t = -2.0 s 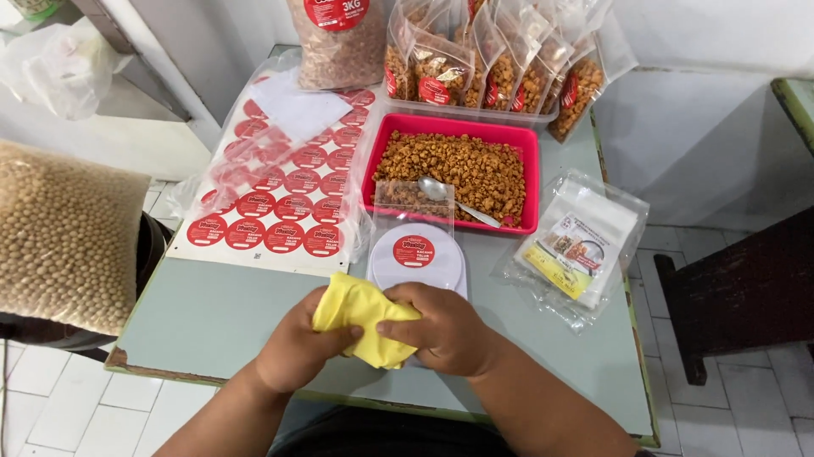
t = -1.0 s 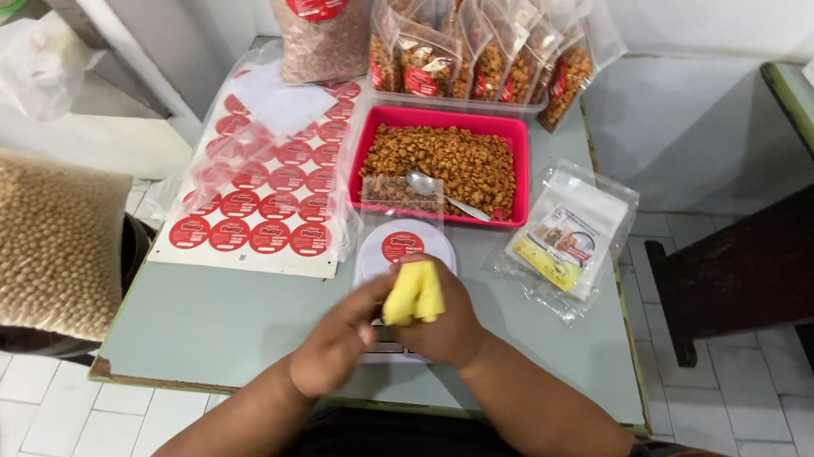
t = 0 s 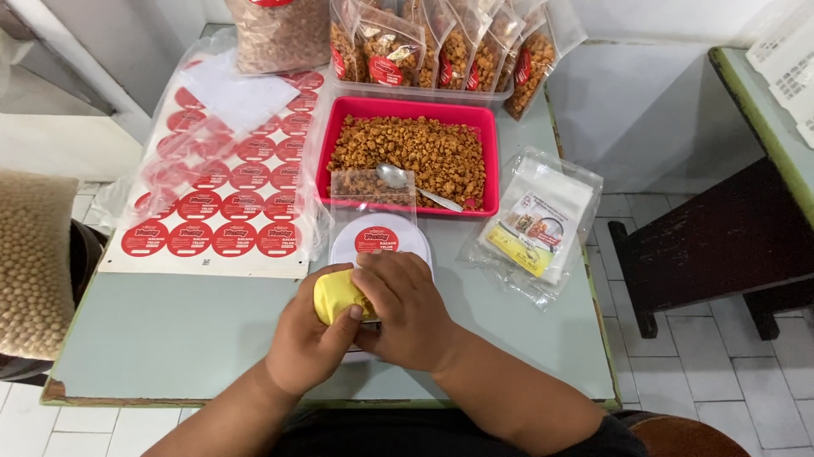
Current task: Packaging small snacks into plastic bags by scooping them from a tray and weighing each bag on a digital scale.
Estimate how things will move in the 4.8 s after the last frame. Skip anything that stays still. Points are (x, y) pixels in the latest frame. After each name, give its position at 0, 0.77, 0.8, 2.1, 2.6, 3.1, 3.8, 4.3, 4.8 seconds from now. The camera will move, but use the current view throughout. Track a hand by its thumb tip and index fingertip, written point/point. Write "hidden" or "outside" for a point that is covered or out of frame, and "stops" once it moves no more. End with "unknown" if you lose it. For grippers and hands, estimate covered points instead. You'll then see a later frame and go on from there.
yellow cloth: (341, 297) (380, 129) (293, 119) hidden hidden hidden hidden hidden hidden
empty clear plastic pouch with a red round label: (374, 226) (371, 227) (371, 229) (386, 201) (386, 203) (383, 207) (372, 220) stops
left hand: (354, 308)/(352, 271) (341, 235)/(323, 215) (343, 234)/(325, 215) (315, 277)/(341, 220) (337, 248)/(350, 233) (342, 262)/(346, 244) (338, 244)/(347, 241) stops
right hand: (341, 322)/(356, 277) (427, 275)/(469, 188) (370, 328)/(441, 204) (422, 223)/(429, 222) (415, 226)/(436, 218) (425, 223)/(434, 220) (397, 239)/(398, 238) (393, 242)/(394, 241) (390, 246)/(390, 243)

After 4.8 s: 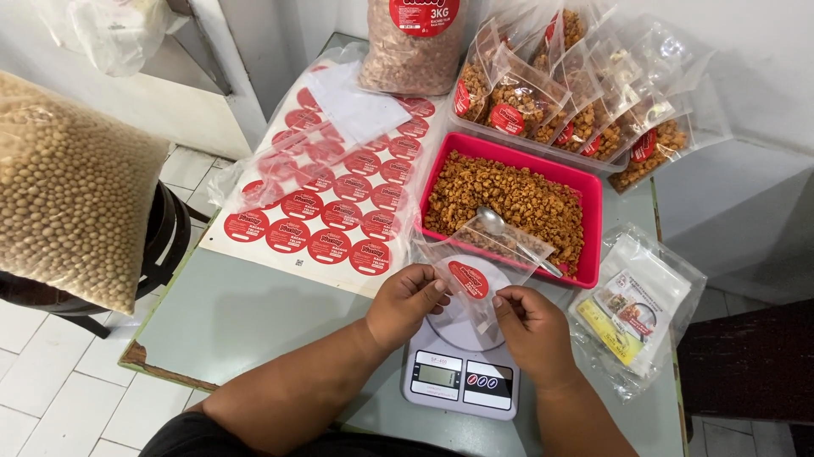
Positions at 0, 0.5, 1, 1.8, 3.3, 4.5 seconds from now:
empty clear plastic pouch with a red round label: (477, 273) (479, 273) (482, 256) (495, 277) (506, 279) (499, 314)
left hand: (443, 282)/(447, 286) (438, 289)/(450, 285) (461, 330)/(455, 319) (465, 347)/(472, 325) (462, 333)/(458, 331) (444, 354)/(444, 347)
right hand: (497, 301)/(493, 297) (496, 305)/(494, 299) (488, 336)/(499, 313) (469, 349)/(475, 325) (461, 340)/(469, 343) (456, 353)/(467, 350)

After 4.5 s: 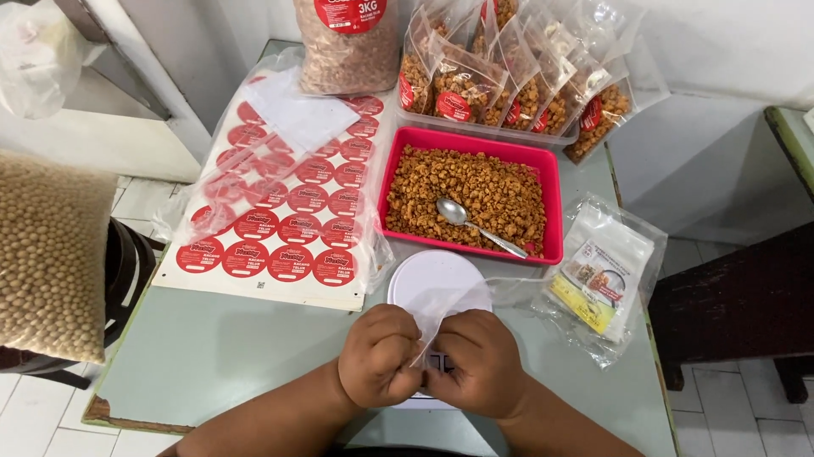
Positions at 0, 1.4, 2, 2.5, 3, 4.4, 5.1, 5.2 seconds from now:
empty clear plastic pouch with a red round label: (460, 308) (409, 269) (470, 283) (452, 269) (443, 273) (430, 276) (437, 246) (443, 237)
left hand: (411, 358)/(410, 352) (428, 332)/(424, 330) (431, 332)/(418, 337) (425, 335)/(432, 317) (428, 337)/(424, 314) (371, 303)/(391, 296) (356, 256)/(379, 264) (329, 258)/(347, 249)
right hand: (421, 356)/(433, 350) (430, 338)/(449, 341) (426, 344)/(427, 325) (445, 338)/(442, 332) (430, 346)/(444, 345) (495, 270)/(482, 261) (506, 273)/(515, 246) (518, 271)/(528, 249)

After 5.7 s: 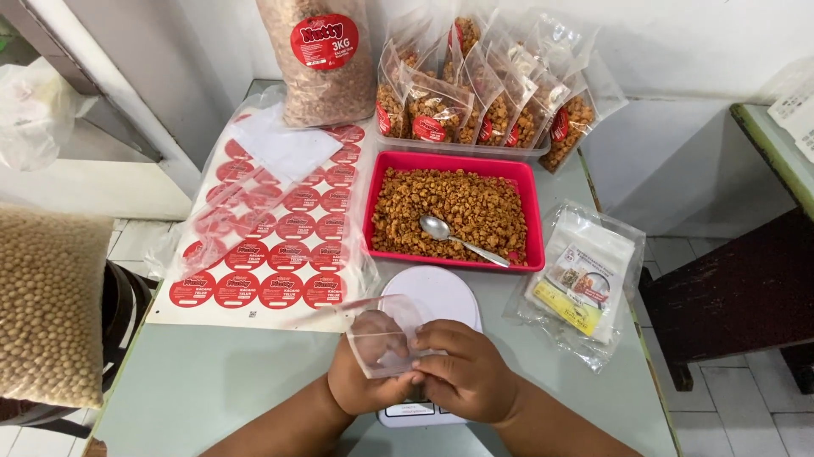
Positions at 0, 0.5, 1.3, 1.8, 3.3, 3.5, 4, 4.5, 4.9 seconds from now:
empty clear plastic pouch with a red round label: (369, 325) (379, 288) (384, 287) (383, 288) (388, 291) (385, 297) stops
left hand: (421, 376)/(408, 356) (415, 367)/(403, 363) (416, 360)/(402, 361) (417, 361)/(399, 362) (414, 370)/(403, 375) (420, 375)/(411, 376) (422, 378)/(412, 379) (449, 395)/(415, 344) (419, 362)/(410, 361)
right hand: (418, 380)/(416, 364) (415, 376)/(411, 352) (412, 364)/(405, 357) (416, 364)/(402, 355) (423, 347)/(413, 311) (424, 341)/(414, 315) (423, 345)/(413, 307) stops

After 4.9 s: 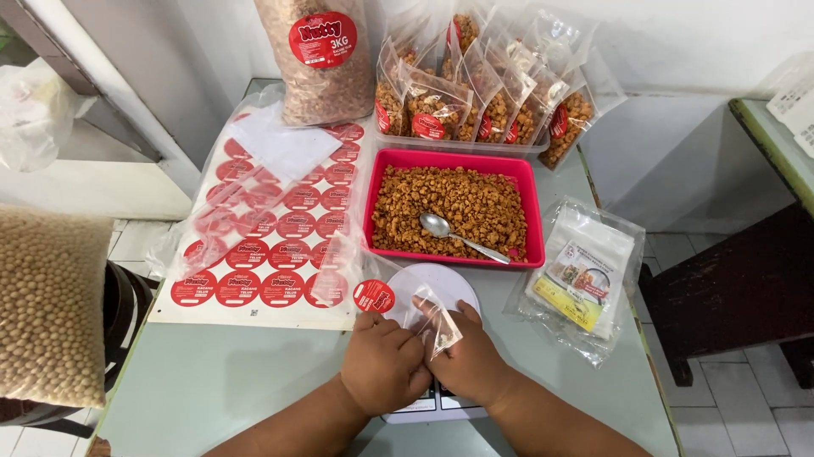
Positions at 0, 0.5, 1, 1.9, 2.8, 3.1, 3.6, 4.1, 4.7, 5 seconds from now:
empty clear plastic pouch with a red round label: (384, 298) (378, 313) (378, 318) (374, 316) (387, 317) (390, 331) (396, 309) (387, 312) (396, 319) (411, 337)
left hand: (421, 360)/(412, 360) (425, 369)/(413, 370) (428, 364)/(416, 370) (421, 357)/(413, 366) (432, 373)/(427, 376) (424, 362)/(397, 373) (438, 352)/(417, 363) (430, 355)/(411, 367) (439, 363)/(426, 367) (484, 429)/(441, 332)
right hand: (428, 340)/(410, 301) (421, 347)/(403, 314) (422, 346)/(398, 324) (418, 342)/(394, 317) (430, 356)/(401, 329) (430, 358)/(411, 327) (432, 341)/(412, 317) (437, 339)/(411, 331) (443, 316)/(432, 295) (437, 334)/(426, 322)

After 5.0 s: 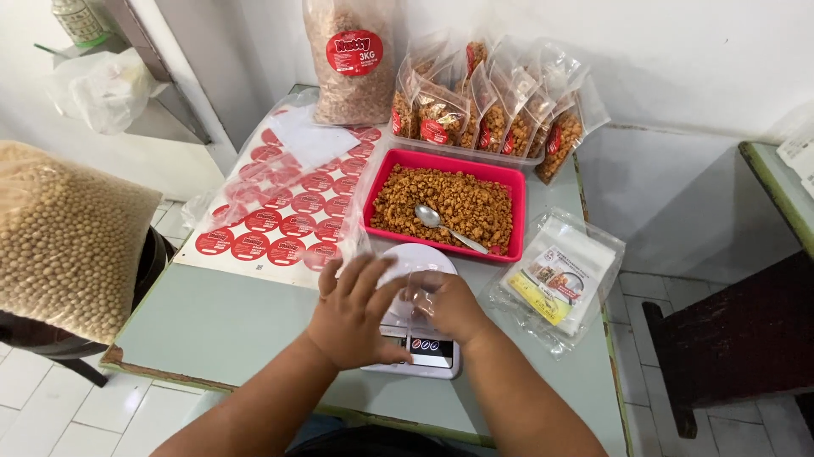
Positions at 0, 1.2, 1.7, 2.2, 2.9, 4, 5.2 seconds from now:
empty clear plastic pouch with a red round label: (379, 287) (373, 294) (379, 291) (393, 293) (390, 262) (387, 267) (384, 275)
left hand: (426, 366)/(401, 278) (377, 310)/(376, 256) (392, 326)/(406, 267) (387, 331)/(403, 262) (328, 268)/(333, 252) (323, 254)/(321, 256) (324, 267)/(326, 257)
right hand: (405, 294)/(398, 285) (411, 279)/(410, 291) (408, 296)/(399, 305) (410, 293)/(398, 293) (432, 269)/(427, 263) (436, 271)/(410, 258) (429, 282)/(409, 267)

